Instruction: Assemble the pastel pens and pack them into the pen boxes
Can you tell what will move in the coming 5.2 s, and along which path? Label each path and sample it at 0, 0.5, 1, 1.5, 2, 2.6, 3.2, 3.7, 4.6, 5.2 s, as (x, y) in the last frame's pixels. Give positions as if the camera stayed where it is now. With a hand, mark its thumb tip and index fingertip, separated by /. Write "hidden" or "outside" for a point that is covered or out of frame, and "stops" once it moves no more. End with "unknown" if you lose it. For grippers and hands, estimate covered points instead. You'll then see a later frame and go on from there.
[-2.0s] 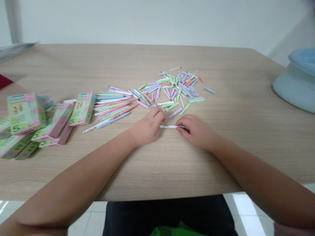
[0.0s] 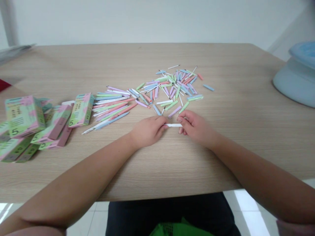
white pen: (174, 125) (175, 124) (177, 123) (174, 124) (175, 124) (181, 120) (183, 120) (185, 119) (176, 127) (177, 129)
left hand: (167, 127)/(166, 127) (167, 126)/(167, 126) (167, 125)/(168, 126) (168, 126)/(168, 126) (169, 127)/(170, 127) (172, 126)/(173, 128) (180, 144)/(187, 126) (179, 139)/(187, 130) (172, 130)/(173, 130) (172, 132)/(171, 132)
right hand: (178, 119)/(178, 123) (178, 126)/(174, 126) (177, 126)/(178, 121) (180, 124)/(184, 129) (181, 124)/(187, 131) (181, 119)/(186, 123) (187, 107)/(187, 115) (187, 106)/(187, 114) (180, 128)/(183, 131) (181, 131)/(181, 132)

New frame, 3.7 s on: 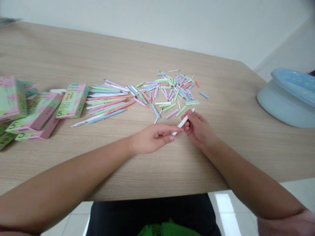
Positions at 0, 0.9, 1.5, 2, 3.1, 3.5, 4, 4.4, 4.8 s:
white pen: (183, 122) (173, 128) (174, 131) (175, 135) (175, 131) (172, 134) (176, 127) (181, 126) (179, 127)
left hand: (176, 140)/(184, 132) (169, 131)/(170, 131) (169, 133)/(167, 133) (169, 137)/(170, 133) (169, 133)/(167, 131) (170, 138)/(166, 135) (167, 130)/(167, 128) (174, 130)/(172, 135) (176, 125)/(172, 137)
right hand: (187, 110)/(185, 118) (177, 130)/(179, 133) (177, 133)/(177, 134) (176, 135)/(179, 143) (174, 132)/(174, 133) (174, 136)/(179, 143) (180, 136)/(174, 124) (176, 126)/(173, 126) (184, 123)/(175, 111)

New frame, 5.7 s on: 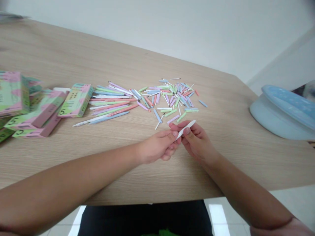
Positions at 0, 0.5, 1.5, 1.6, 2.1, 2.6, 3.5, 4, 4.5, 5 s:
white pen: (184, 130) (183, 130) (183, 134) (182, 134) (183, 132) (181, 131) (183, 133) (189, 123) (186, 127) (164, 101)
left hand: (181, 131)/(180, 142) (179, 130)/(177, 143) (180, 134)/(177, 145) (180, 134)/(176, 145) (180, 133)/(179, 141) (178, 133)/(180, 139) (175, 141)/(172, 137) (174, 142)/(182, 133) (173, 143)/(179, 141) (151, 112)/(155, 106)
right hand: (185, 129)/(180, 126) (188, 128)/(180, 120) (190, 125)/(182, 125) (189, 125)/(181, 126) (179, 132)/(174, 130) (181, 131)/(179, 129) (177, 135)/(179, 131) (193, 115)/(190, 118) (186, 120)/(185, 122) (174, 128)/(175, 122)

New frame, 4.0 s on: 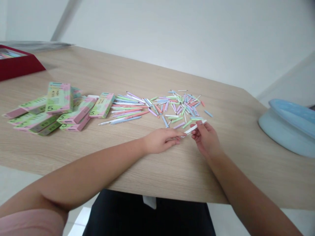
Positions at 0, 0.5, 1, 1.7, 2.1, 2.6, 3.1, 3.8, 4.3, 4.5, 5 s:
white pen: (193, 128) (191, 132) (172, 109) hidden hidden hidden hidden hidden hidden hidden hidden
thin white pen refill: (169, 124) (169, 124) (169, 124) (169, 124) (169, 124) (171, 131) (167, 136) (161, 161) (163, 144) (163, 138) (166, 137)
lilac pen barrel: (179, 126) (179, 126) (179, 126) (179, 126) (180, 127) (173, 122) (176, 123) (181, 121) (181, 121) (181, 121) hidden
left hand: (179, 143)/(186, 137) (179, 144)/(184, 144) (161, 117)/(164, 113) (141, 110)/(141, 107) (169, 133)/(171, 125) (168, 136)/(168, 128) (158, 126)/(164, 123) (168, 135)/(170, 132) (169, 139)/(169, 138) (167, 141)/(166, 137) (165, 134)/(163, 135)
right hand: (197, 121)/(195, 125) (191, 125)/(191, 128) (180, 132)/(181, 127) (177, 137)/(176, 133) (181, 133)/(180, 128) (175, 127)/(172, 119) (177, 127)/(171, 122) (165, 169)/(168, 160) (164, 149)/(165, 148) (167, 141)/(169, 140) (176, 120)/(177, 130)

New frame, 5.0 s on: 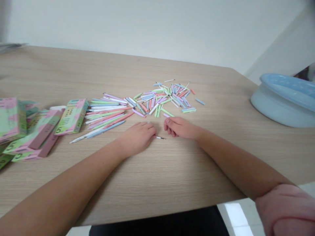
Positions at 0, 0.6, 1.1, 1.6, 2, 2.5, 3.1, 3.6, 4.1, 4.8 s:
thin white pen refill: (158, 138) (157, 135) (155, 131) (154, 126) (154, 125) (154, 127) (155, 130) (156, 130) (155, 129) (148, 122)
left hand: (155, 136)/(154, 137) (154, 134)/(153, 135) (152, 131)/(150, 132) (149, 127)/(150, 128) (149, 126)/(150, 127) (150, 130)/(150, 130) (152, 131)/(151, 131) (152, 131)/(151, 131) (150, 130)/(150, 131) (143, 122)/(144, 122)
right hand: (165, 118)/(168, 130) (172, 129)/(170, 122) (166, 137)/(164, 121) (171, 175)/(159, 147) (173, 111)/(171, 106) (162, 107)/(159, 104) (168, 111)/(164, 107) (166, 115)/(163, 114) (177, 134)/(170, 132) (175, 132)/(172, 135)

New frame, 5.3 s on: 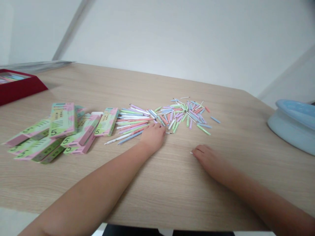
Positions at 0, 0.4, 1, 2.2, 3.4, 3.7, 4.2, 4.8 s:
thin white pen refill: (167, 133) (168, 133) (167, 133) (160, 132) stops
thin white pen refill: (191, 153) (190, 135) (176, 133) (184, 140) (185, 145) (185, 147) (185, 147) (187, 151)
left hand: (165, 132)/(164, 132) (165, 132)/(164, 132) (165, 133)/(164, 132) (183, 145)/(186, 142) (179, 143)/(182, 143) (179, 146)/(183, 147) (179, 145)/(182, 146) (183, 152)/(184, 155)
right hand: (200, 157)/(192, 158) (189, 136)/(189, 140) (174, 126)/(171, 123) (181, 142)/(182, 146) (185, 150)/(180, 133) (185, 151)/(180, 135) (185, 153)/(179, 137) (186, 154)/(179, 138)

